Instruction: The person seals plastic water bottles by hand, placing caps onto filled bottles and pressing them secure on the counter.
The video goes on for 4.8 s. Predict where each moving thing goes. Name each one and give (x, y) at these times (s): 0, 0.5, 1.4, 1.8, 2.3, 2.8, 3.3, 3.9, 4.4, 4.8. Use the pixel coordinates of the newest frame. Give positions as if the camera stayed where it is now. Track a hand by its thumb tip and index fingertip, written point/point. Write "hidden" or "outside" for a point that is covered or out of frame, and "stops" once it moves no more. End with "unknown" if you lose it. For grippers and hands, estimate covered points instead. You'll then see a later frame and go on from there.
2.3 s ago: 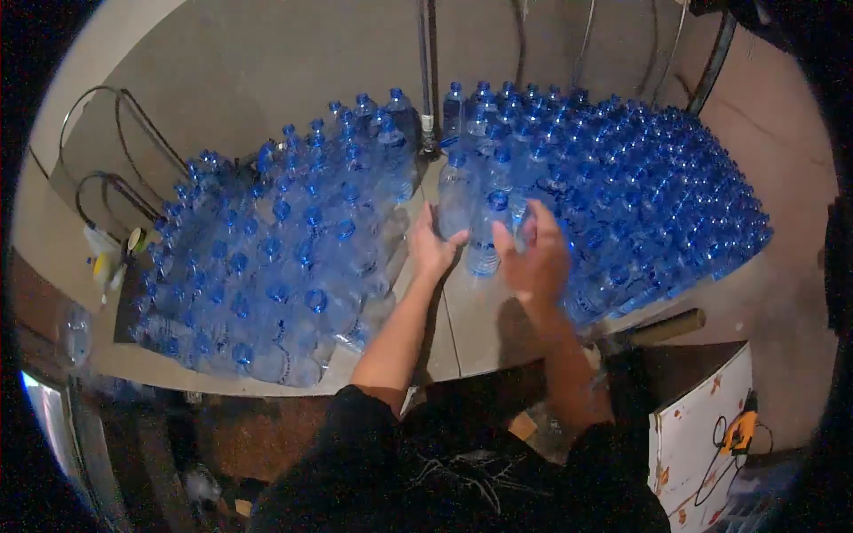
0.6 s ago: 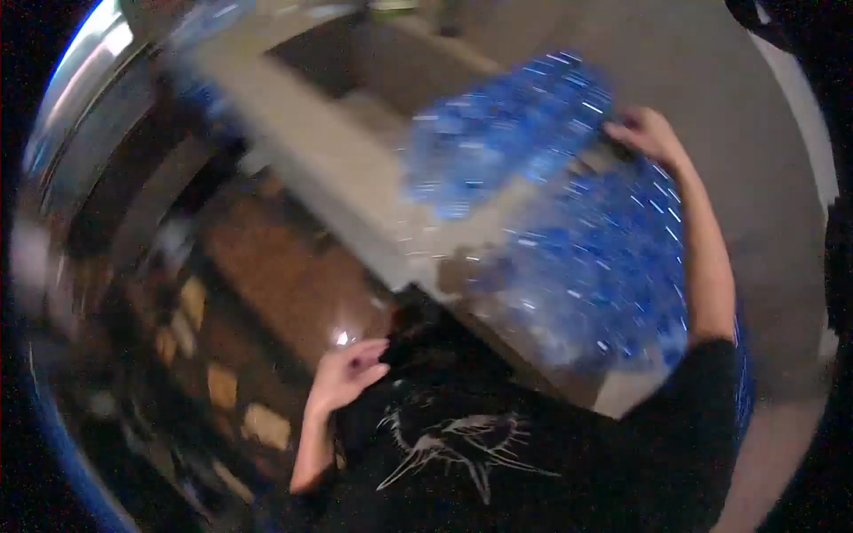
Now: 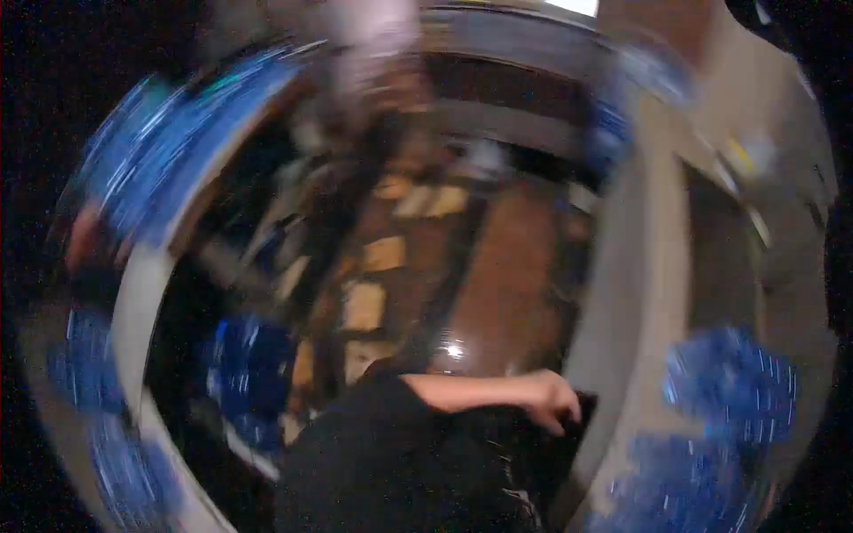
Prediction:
left hand: (553, 434)/(571, 414) outside outside outside outside outside outside outside (550, 514)/(560, 504) (576, 440)/(589, 428)

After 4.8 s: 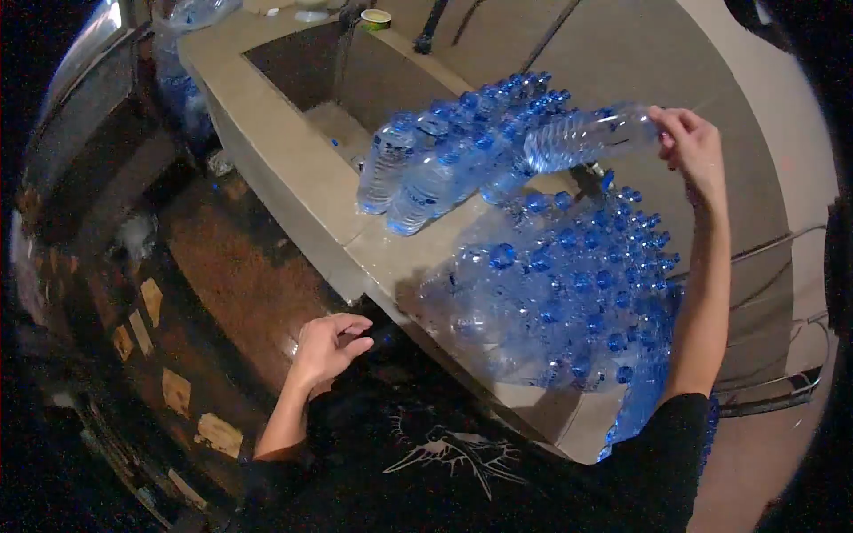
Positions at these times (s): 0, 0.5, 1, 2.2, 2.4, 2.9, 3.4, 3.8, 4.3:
clear blue plastic bottle: (589, 137) (507, 181) (523, 193) stops
clear blue plastic bottle: hidden hidden hidden (642, 354) (637, 349) (641, 348) (640, 349) (640, 353) (623, 383)
clear blue plastic bottle: hidden (496, 232) (571, 201) (611, 354) (610, 351) (607, 344) (610, 350) (612, 348) (630, 338)
left hand: (367, 342)/(365, 322) (388, 330)/(389, 301) (409, 366)/(412, 340) (619, 389)/(621, 356) (618, 386)/(619, 355) (616, 382)/(617, 352) (618, 386)/(620, 353) (618, 382)/(619, 353) (627, 369)/(634, 343)
right hand: (657, 112)/(653, 118) (529, 155)/(551, 158) (622, 212)/(630, 188) (620, 367)/(638, 369) (614, 363)/(630, 366) (622, 362)/(636, 367) (616, 361)/(633, 366) (619, 362)/(634, 367) (601, 393)/(623, 399)

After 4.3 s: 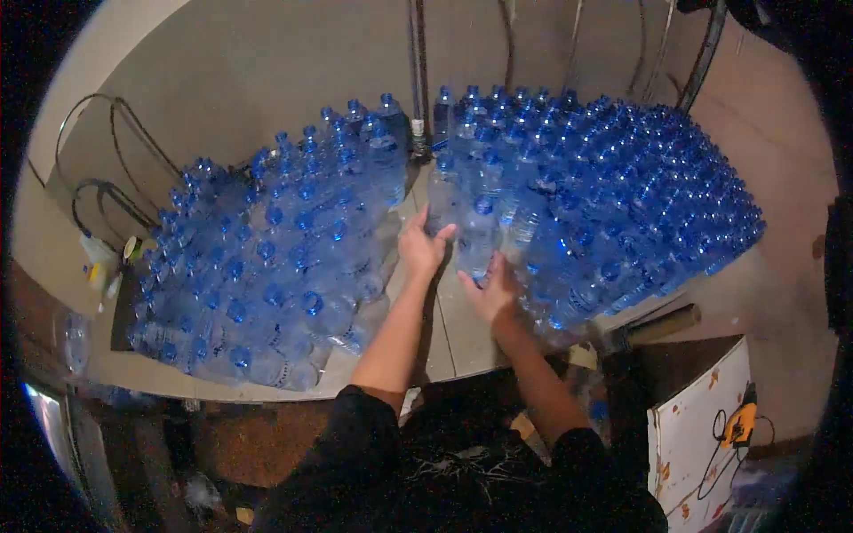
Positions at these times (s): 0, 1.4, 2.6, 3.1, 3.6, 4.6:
clear blue plastic bottle: (477, 240) (142, 218) hidden hidden hidden hidden
clear blue plastic bottle: hidden hidden (200, 169) (571, 420) (495, 338) (418, 241)
left hand: (451, 231)/(423, 207) (232, 428)/(228, 421) (329, 428)/(317, 392) (516, 378)/(512, 334) (483, 334)/(478, 301) (436, 265)/(397, 245)
right hand: (462, 276)/(496, 251) (110, 155)/(123, 156) (217, 74)/(243, 30) (609, 375)/(639, 361) (541, 320)/(572, 306) (437, 240)/(469, 214)

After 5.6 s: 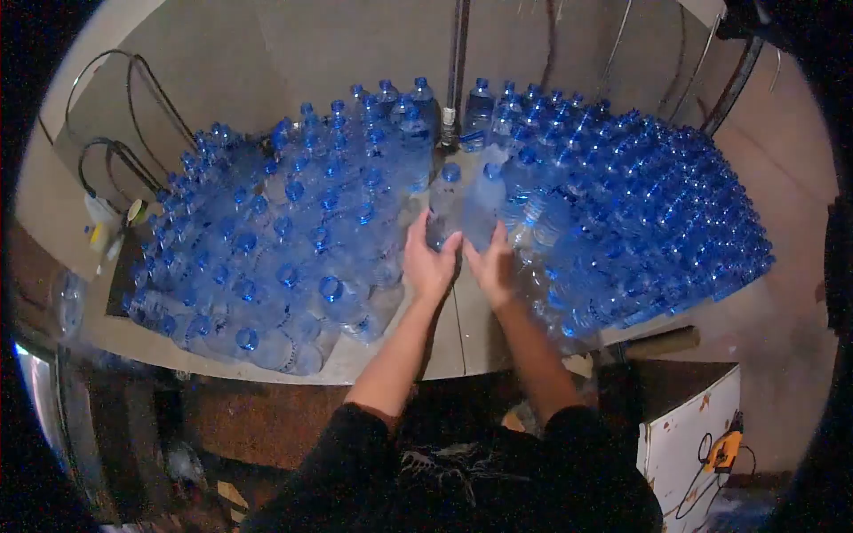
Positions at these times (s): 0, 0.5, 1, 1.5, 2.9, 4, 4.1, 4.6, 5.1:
clear blue plastic bottle: (482, 208) (493, 243) hidden hidden (113, 283) hidden hidden hidden hidden
clear blue plastic bottle: (446, 207) (461, 189) hidden hidden hidden (470, 201) (470, 201) (470, 201) (477, 189)
clear blue plastic bottle: hidden hidden hidden hidden (159, 382) (157, 387) (166, 402) (422, 375) (439, 251)
clear blue plastic bottle: hidden hidden hidden hidden hidden (152, 241) (170, 176) (409, 181) hidden
left hand: (460, 236)/(427, 211) (465, 222)/(449, 196) (502, 281)/(493, 261) (523, 275)/(506, 248) (211, 360)/(178, 348) (210, 399)/(182, 376) (227, 420)/(198, 383) (433, 391)/(418, 346) (448, 274)/(412, 250)
right hand: (465, 242)/(499, 220) (482, 274)/(512, 247) (540, 322)/(554, 302) (569, 329)/(580, 314) (79, 247)/(92, 231) (153, 194)/(164, 172) (154, 110)/(181, 84) (403, 141)/(412, 128) (461, 227)/(496, 211)

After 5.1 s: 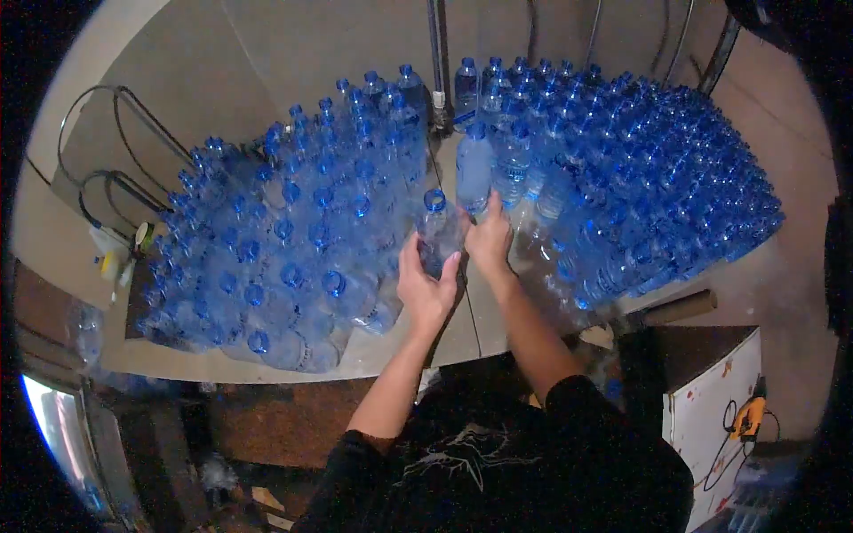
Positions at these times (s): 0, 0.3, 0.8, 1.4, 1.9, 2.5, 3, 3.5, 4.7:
clear blue plastic bottle: (475, 168) (474, 159) (505, 216) (506, 219) (496, 229) (174, 129) (238, 177) stops
clear blue plastic bottle: (437, 233) (438, 229) (475, 166) (473, 167) (464, 190) hidden hidden hidden hidden
clear blue plastic bottle: hidden hidden hidden hidden hidden hidden hidden (222, 217) (548, 396)
left hand: (453, 256)/(414, 236) (453, 253)/(413, 232) (482, 198)/(449, 175) (479, 199)/(449, 169) (465, 234)/(442, 214) (273, 411)/(270, 406) (240, 423)/(236, 418) (237, 414)/(232, 407) (532, 408)/(535, 348)
right hand: (463, 208)/(495, 188) (462, 198)/(492, 186) (490, 248)/(518, 228) (514, 201)/(545, 167) (499, 196)/(521, 177) outside (225, 148)/(237, 139) (216, 193)/(227, 174) (534, 306)/(568, 276)

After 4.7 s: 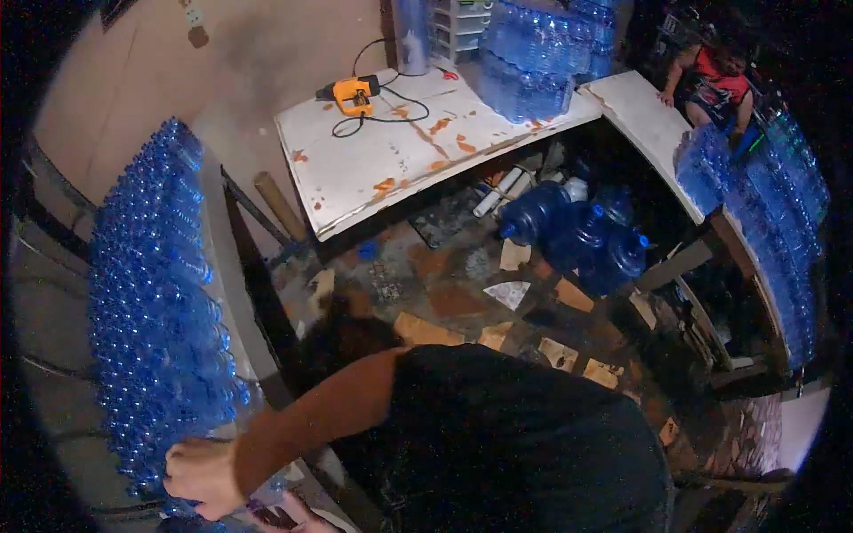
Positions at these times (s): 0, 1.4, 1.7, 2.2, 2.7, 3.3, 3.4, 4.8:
clear blue plastic bottle: hidden (192, 493) (195, 486) (214, 463) (198, 488) (211, 524) outside hidden
clear blue plastic bottle: (260, 493) (243, 527) (242, 527) (196, 502) (193, 497) (206, 506) stops
left hand: (279, 497)/(245, 495) (259, 511)/outside (258, 511)/outside (220, 491)/(214, 512) (216, 487)/(209, 510) outside outside outside
right hand: (214, 510)/(190, 486) (224, 499)/(197, 475) (226, 496)/(199, 473) (243, 473)/(212, 449) (204, 486)/(178, 458) (177, 521)/(163, 507) outside outside

